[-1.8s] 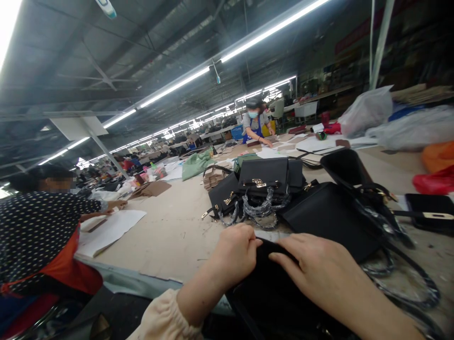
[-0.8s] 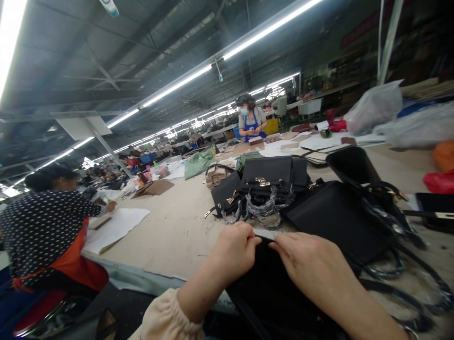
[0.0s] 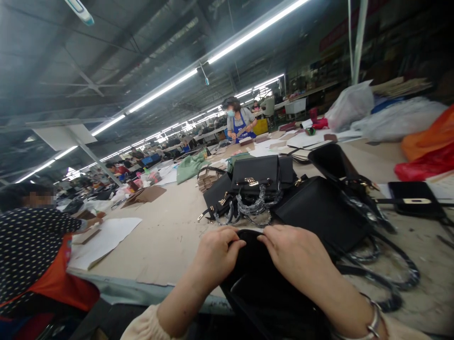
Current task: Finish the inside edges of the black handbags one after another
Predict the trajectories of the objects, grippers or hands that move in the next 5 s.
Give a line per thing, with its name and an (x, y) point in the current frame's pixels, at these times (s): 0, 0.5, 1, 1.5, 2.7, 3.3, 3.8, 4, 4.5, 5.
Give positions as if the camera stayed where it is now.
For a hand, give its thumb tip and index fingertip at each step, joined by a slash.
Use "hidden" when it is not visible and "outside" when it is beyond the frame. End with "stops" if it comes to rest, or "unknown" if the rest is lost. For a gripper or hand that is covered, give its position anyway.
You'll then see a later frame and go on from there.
black handbag: (266, 291) (263, 292) (263, 292) (249, 278) (256, 321) outside outside outside outside outside
left hand: (241, 242)/(242, 246) (237, 236)/(233, 247) (236, 234)/(231, 245) (238, 235)/(234, 244) (245, 269)/(243, 265) (217, 277)/(224, 243) (219, 280)/(215, 258) (223, 271)/(221, 262) (232, 261)/(236, 263) (230, 263)/(234, 268)
right hand: (264, 236)/(268, 245) (263, 238)/(267, 246) (263, 240)/(266, 248) (260, 242)/(258, 240) (253, 252)/(259, 263) (252, 254)/(266, 265) (257, 258)/(270, 264) (255, 259)/(268, 265) (257, 260)/(267, 263) (256, 259)/(265, 261)

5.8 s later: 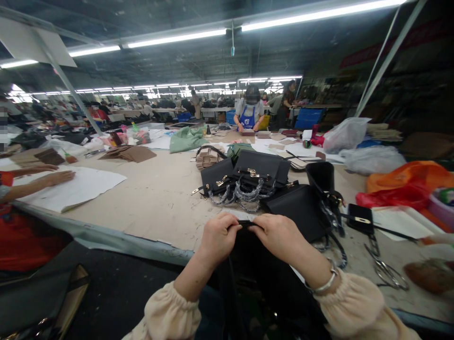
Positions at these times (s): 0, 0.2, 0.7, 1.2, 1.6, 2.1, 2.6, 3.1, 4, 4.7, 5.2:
right hand: (251, 227)/(257, 230) (252, 226)/(257, 230) (252, 224)/(256, 227) (251, 225)/(259, 231) (258, 235)/(254, 221) (246, 226)/(247, 226) (247, 223)/(253, 227) stops

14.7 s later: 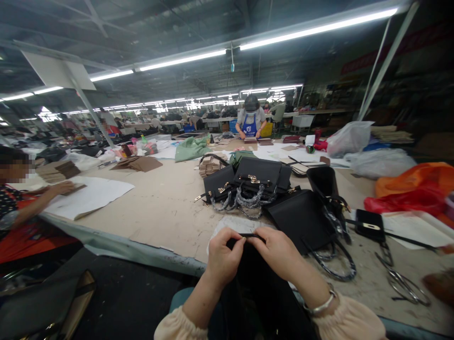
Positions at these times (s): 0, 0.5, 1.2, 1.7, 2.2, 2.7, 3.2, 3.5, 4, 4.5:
black handbag: (259, 293) (259, 294) (261, 295) (260, 296) (261, 295) (259, 295) (258, 313) (260, 317) (260, 302) (259, 273)
left hand: (242, 238)/(242, 241) (242, 240)/(242, 242) (243, 240)/(243, 243) (244, 240)/(243, 244) (243, 241)/(243, 244) (243, 240)/(242, 243) (238, 247)/(240, 247) (237, 243)/(238, 246) (237, 228)/(237, 232) (240, 222)/(241, 224)
right hand: (250, 237)/(256, 245) (251, 238)/(256, 246) (251, 238)/(257, 248) (251, 239)/(255, 247) (252, 239)/(258, 249) (251, 239)/(257, 248) (250, 242)/(254, 250) (252, 241)/(247, 233) (250, 231)/(248, 233) (256, 224)/(257, 232)

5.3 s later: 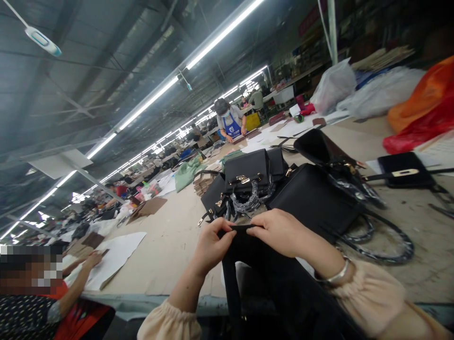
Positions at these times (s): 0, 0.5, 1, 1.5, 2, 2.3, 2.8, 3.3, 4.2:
black handbag: (277, 283) (273, 280) (268, 278) (267, 275) (269, 274) (268, 273) (269, 273) (266, 277) (264, 280)
left hand: (233, 232)/(231, 236) (235, 228)/(231, 234) (233, 225)/(228, 231) (235, 224)/(231, 231) (236, 224)/(233, 229) (236, 227)/(234, 232) (237, 221)/(233, 227) (233, 226)/(229, 233) (227, 235)/(227, 222)
right hand: (249, 229)/(258, 238) (247, 226)/(257, 235) (244, 226)/(255, 235) (247, 226)/(254, 233) (248, 224)/(259, 232) (249, 224)/(261, 232) (249, 222)/(261, 232) (248, 234)/(242, 229) (241, 226)/(249, 232)

